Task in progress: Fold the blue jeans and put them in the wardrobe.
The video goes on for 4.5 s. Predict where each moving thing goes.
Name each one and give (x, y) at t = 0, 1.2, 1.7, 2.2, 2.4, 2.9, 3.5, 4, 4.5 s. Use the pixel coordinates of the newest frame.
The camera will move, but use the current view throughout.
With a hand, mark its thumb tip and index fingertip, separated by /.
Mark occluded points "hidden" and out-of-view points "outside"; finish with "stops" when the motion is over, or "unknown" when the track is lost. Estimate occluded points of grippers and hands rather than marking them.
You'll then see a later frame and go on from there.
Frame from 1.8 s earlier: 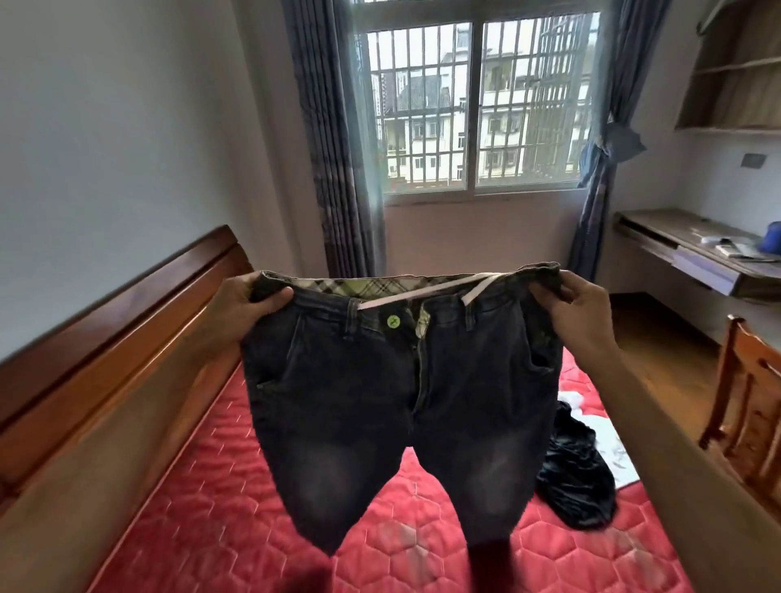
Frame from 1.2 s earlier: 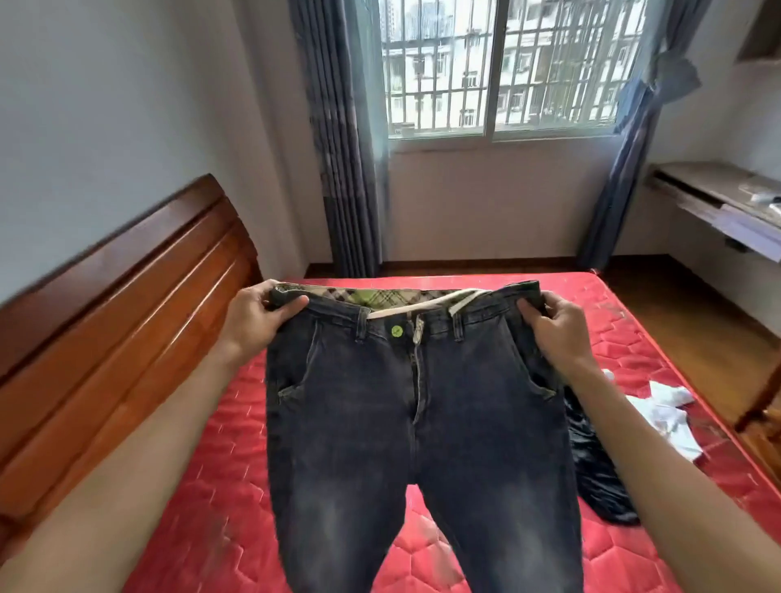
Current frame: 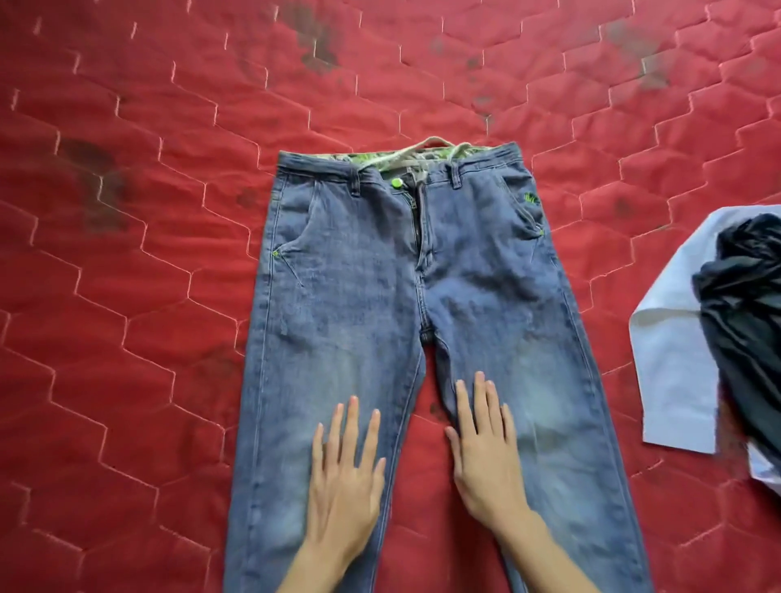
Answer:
blue jeans: (425, 328) (429, 334) (436, 356) (427, 327) (427, 327) (427, 327) (421, 314) (391, 289) (349, 349)
left hand: (379, 462)/(370, 414) outside outside outside outside (391, 341)/(391, 301) (400, 254)/(399, 224) (404, 115)/(420, 150) (302, 266)/(277, 267)
right hand: (453, 429)/(465, 386) outside outside outside outside (472, 356)/(480, 311) (512, 205)/(545, 200) (386, 161)/(392, 151) (397, 325)/(418, 300)

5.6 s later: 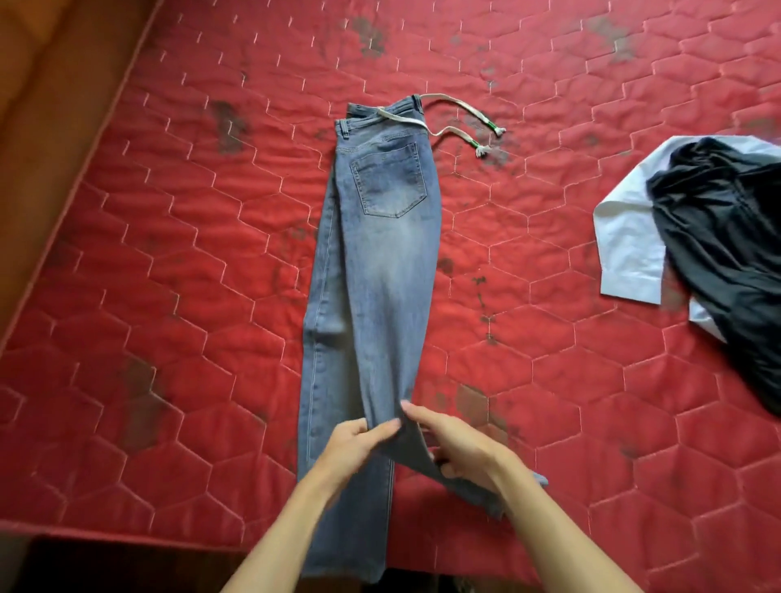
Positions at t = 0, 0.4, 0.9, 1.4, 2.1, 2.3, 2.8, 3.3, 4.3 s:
blue jeans: (372, 312) (358, 341) (342, 364) (345, 355) (359, 334) (365, 306) (379, 262) (385, 237) (373, 223)
left hand: (401, 423)/(402, 439) (368, 466)/(378, 464) (331, 542)/(354, 521) (290, 532)/(304, 525) (345, 390)/(343, 383) (375, 333)/(362, 346) (362, 232)/(372, 268) (367, 197)/(352, 211) (351, 191)/(352, 215)
right hand: (399, 405)/(396, 436) (396, 455)/(392, 501) (337, 500)/(333, 493) (345, 538)/(348, 528) (390, 393)/(391, 395) (406, 340)/(405, 345) (443, 240)/(406, 268) (402, 249)/(392, 262) (413, 220)/(401, 218)

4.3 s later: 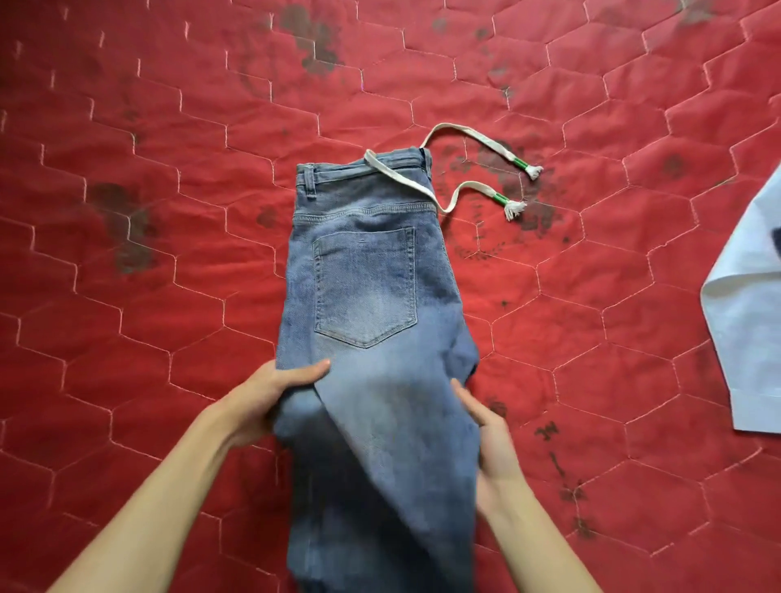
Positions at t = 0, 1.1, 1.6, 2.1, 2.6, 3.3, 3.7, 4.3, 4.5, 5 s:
blue jeans: (381, 410) (391, 480) (397, 533) outside outside outside outside outside outside (397, 578)
left hand: (335, 376)/(342, 371) (373, 589)/(367, 579) outside outside outside outside outside outside outside outside
right hand: (442, 385)/(422, 379) (443, 538)/(453, 536) outside outside outside outside outside outside outside outside

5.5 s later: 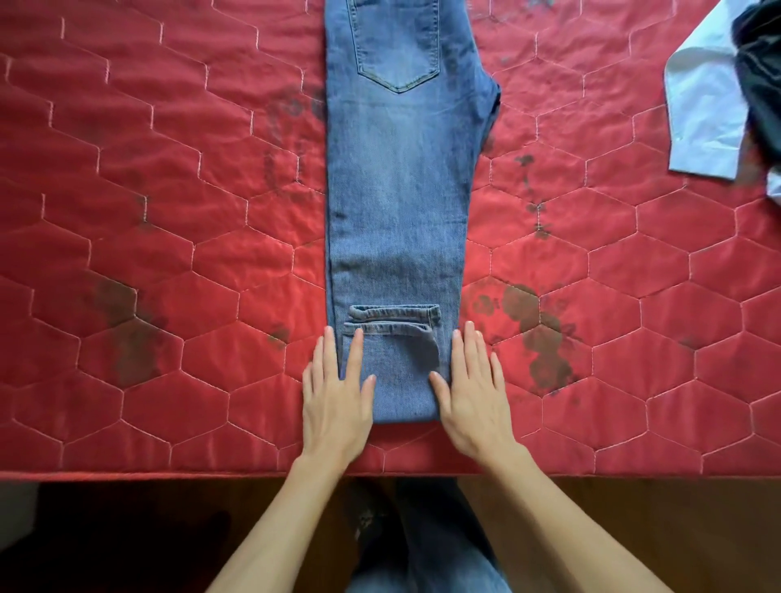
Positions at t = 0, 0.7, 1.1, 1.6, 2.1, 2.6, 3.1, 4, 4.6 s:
blue jeans: (398, 202) (396, 250) (403, 220) (404, 191) (404, 188) (406, 234) (400, 353) (397, 266) (397, 271)
left hand: (370, 375)/(351, 333) (332, 453)/(336, 410) (306, 388)/(342, 398) (354, 321)/(326, 282) (355, 317)/(334, 282) (357, 371)/(344, 335) (329, 473)/(342, 447) (367, 310)/(373, 265) (352, 305)/(326, 303)
right hand: (437, 373)/(460, 332) (439, 468)/(451, 483) (460, 392)/(473, 428) (432, 319)/(414, 291) (450, 324)/(463, 286) (446, 390)/(474, 332) (462, 485)/(442, 481) (415, 323)/(403, 282) (432, 333)/(459, 315)

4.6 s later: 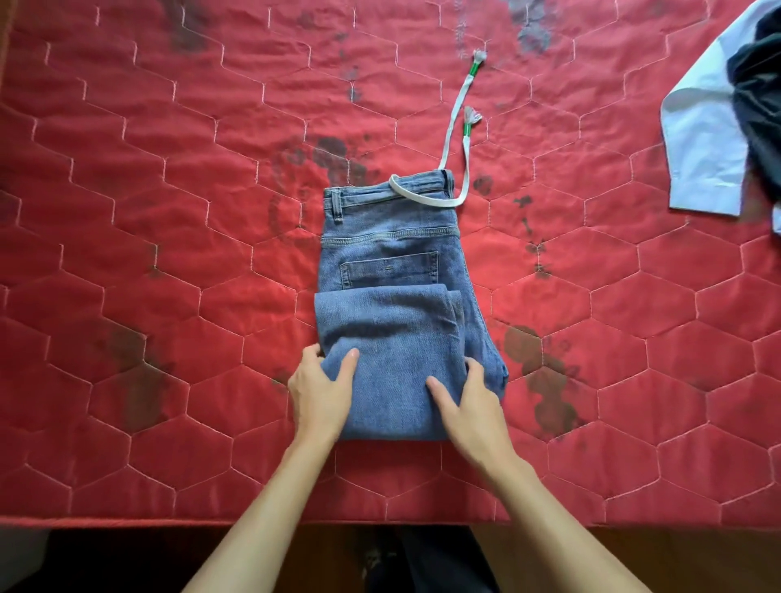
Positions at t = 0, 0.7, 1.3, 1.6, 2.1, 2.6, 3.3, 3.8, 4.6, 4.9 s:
blue jeans: (397, 315) (397, 328) (400, 342) (403, 338) (400, 329) (399, 325) (398, 322) (401, 352) (398, 347) (405, 332)
left hand: (352, 351)/(327, 349) (344, 392)/(337, 384) (368, 426)/(362, 366) (361, 396)/(372, 390) (368, 411)/(348, 366) (377, 413)/(344, 374) (376, 393)/(344, 350) (349, 416)/(326, 410) (339, 305)/(331, 333) (374, 331)/(361, 279)
right hand: (432, 379)/(460, 358) (433, 431)/(442, 418) (442, 467)/(439, 427) (441, 439)/(482, 341) (438, 378)/(453, 365) (440, 407)/(467, 344) (432, 392)/(453, 352) (447, 438)/(487, 408) (446, 320)/(447, 300) (443, 327)/(452, 268)

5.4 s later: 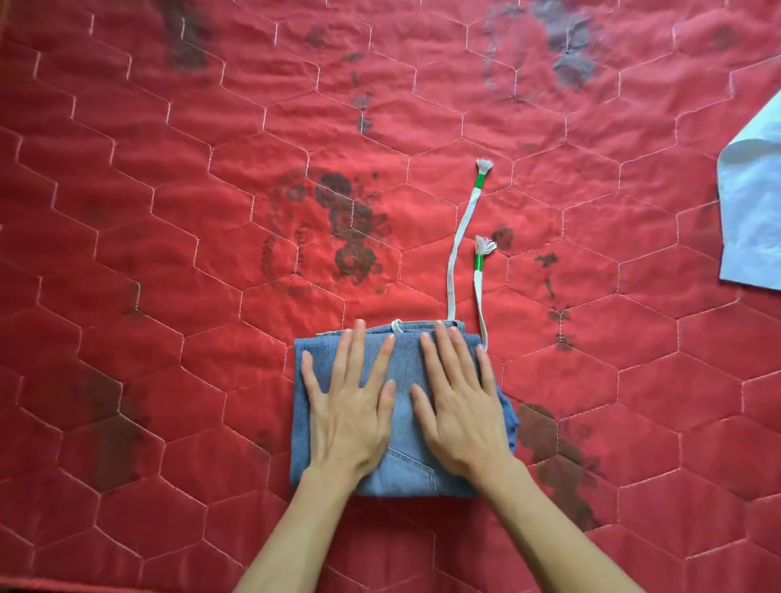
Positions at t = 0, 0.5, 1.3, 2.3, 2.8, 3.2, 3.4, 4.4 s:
left hand: (386, 382)/(379, 336) (359, 399)/(313, 403) unknown
right hand: (417, 386)/(430, 334) (451, 439)/(484, 403) unknown

